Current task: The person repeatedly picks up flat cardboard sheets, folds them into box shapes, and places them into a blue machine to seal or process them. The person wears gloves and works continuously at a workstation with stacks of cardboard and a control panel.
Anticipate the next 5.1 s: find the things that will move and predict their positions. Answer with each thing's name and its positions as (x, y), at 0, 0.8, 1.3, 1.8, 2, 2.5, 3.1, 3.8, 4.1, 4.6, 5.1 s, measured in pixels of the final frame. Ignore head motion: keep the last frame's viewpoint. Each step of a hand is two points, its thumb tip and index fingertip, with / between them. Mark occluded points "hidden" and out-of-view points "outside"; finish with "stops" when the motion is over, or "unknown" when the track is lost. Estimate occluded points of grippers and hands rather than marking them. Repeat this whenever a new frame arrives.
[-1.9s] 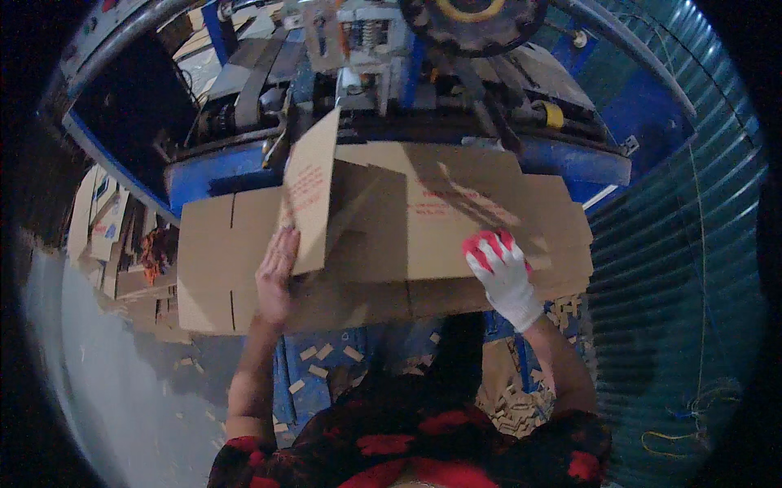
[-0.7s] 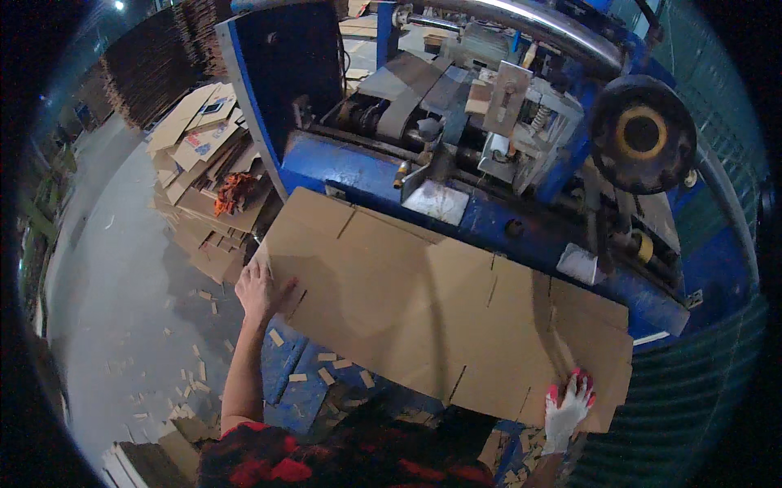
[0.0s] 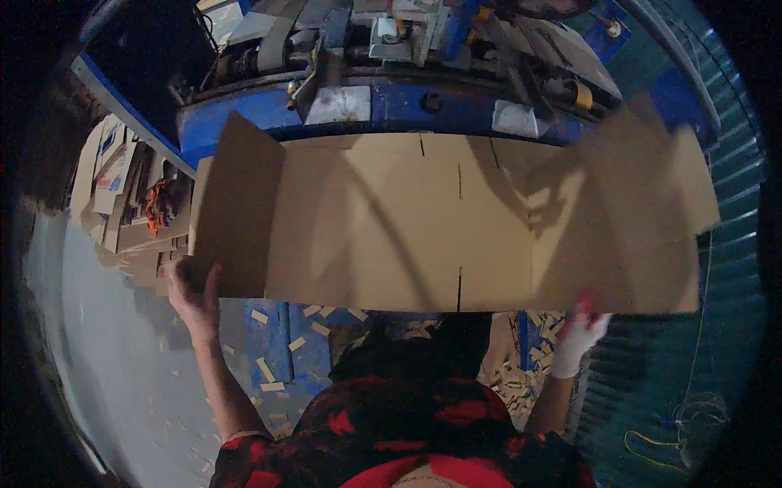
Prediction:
brown cardboard box blank: (418, 222) (442, 114) (424, 78) hidden hidden hidden hidden hidden hidden hidden hidden
brown cardboard box blank: hidden (416, 208) (416, 208) (416, 212) (431, 220) (437, 221) (419, 213) (426, 92) (464, 49) hidden hidden
brown cardboard box blank: hidden hidden hidden hidden hidden hidden (405, 200) (405, 200) (405, 200) (394, 219) (441, 219)
left hand: (224, 277)/(198, 264) (330, 149)/(342, 122) (346, 80)/(354, 54) (217, 253)/(192, 243) (206, 272)/(178, 267) (194, 269)/(174, 253) (298, 255)/(298, 221) (331, 111)/(341, 82) (349, 96)/(351, 73) (228, 276)/(192, 276) (191, 261)/(167, 255)
right hand: (578, 296)/(596, 282) (515, 184)/(494, 166) (497, 109)/(483, 85) (536, 254)/(550, 225) (557, 281)/(585, 269) (584, 285)/(605, 281) (503, 295)/(492, 270) (509, 138)/(493, 118) (513, 100)/(499, 73) (560, 275)/(586, 263) (585, 281)/(608, 275)

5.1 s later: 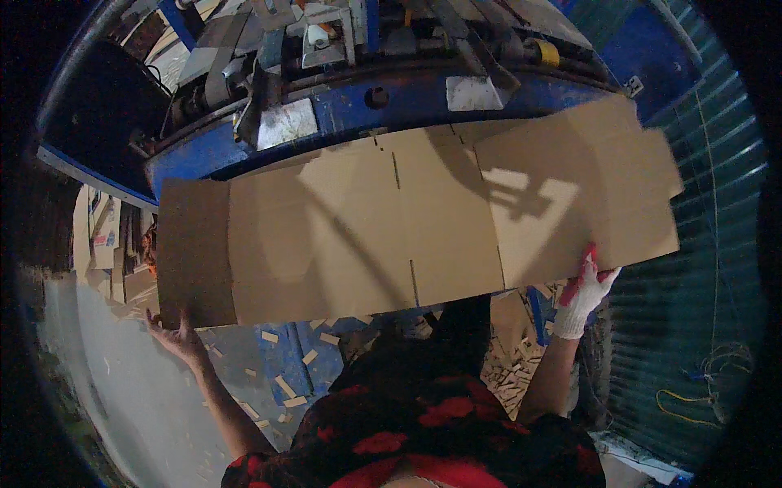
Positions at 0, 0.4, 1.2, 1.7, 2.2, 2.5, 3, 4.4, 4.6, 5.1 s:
brown cardboard box blank: (397, 222) (371, 235) (388, 142) (377, 108) (417, 30) hidden hidden hidden hidden hidden
brown cardboard box blank: hidden (381, 213) (381, 213) (381, 213) (381, 213) (366, 218) (397, 243) (384, 243) (387, 206) (368, 109)
left hand: (183, 304)/(162, 302) (260, 298)/(247, 275) (275, 202)/(274, 167) (292, 162)/(287, 132) (299, 128)/(296, 97) (215, 284)/(186, 281) (209, 310)/(187, 317) (275, 319)/(269, 289) (289, 273)/(288, 238) (286, 160)/(283, 128)
right hand: (578, 255)/(604, 244) (468, 311)/(447, 277) (486, 203)/(471, 184) (478, 156)/(456, 138) (476, 86)/(469, 56) (535, 218)/(549, 188) (578, 281)/(589, 273) (500, 295)/(501, 276) (486, 255)/(464, 242) (472, 150)/(443, 134)

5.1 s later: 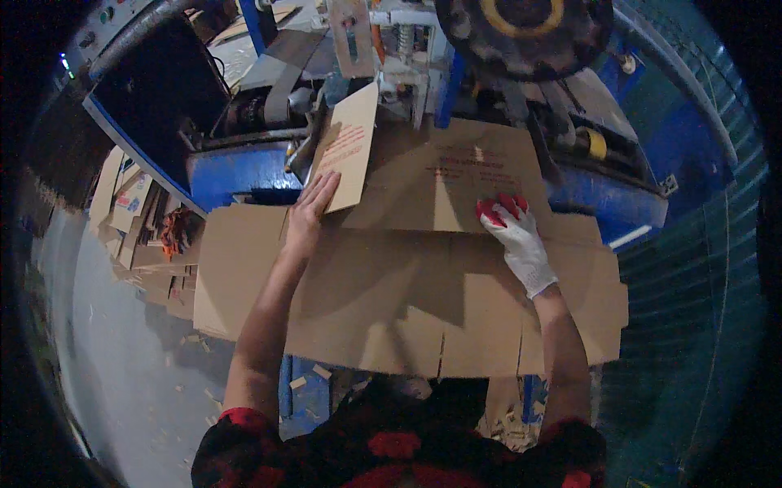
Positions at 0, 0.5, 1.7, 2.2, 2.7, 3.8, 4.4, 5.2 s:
brown cardboard box blank: (413, 293) (413, 293) (407, 298) (430, 196) (488, 100) hidden hidden hidden
brown cardboard box blank: hidden hidden (405, 290) (405, 290) (405, 290) (403, 285) (414, 257) (493, 94)
left hand: (331, 204)/(336, 173) (299, 216)/(297, 195) (290, 332)/(289, 304) (329, 231)/(336, 198) (335, 190)/(336, 167) (243, 311)/(235, 294) (297, 292)/(298, 255) (328, 198)/(329, 178)
right hand: (507, 237)/(485, 217) (540, 207)/(548, 178) (483, 370)/(468, 350) (494, 257)/(479, 238) (526, 190)/(524, 161) (513, 360)/(538, 337) (493, 336)/(477, 315) (535, 206)/(547, 175)

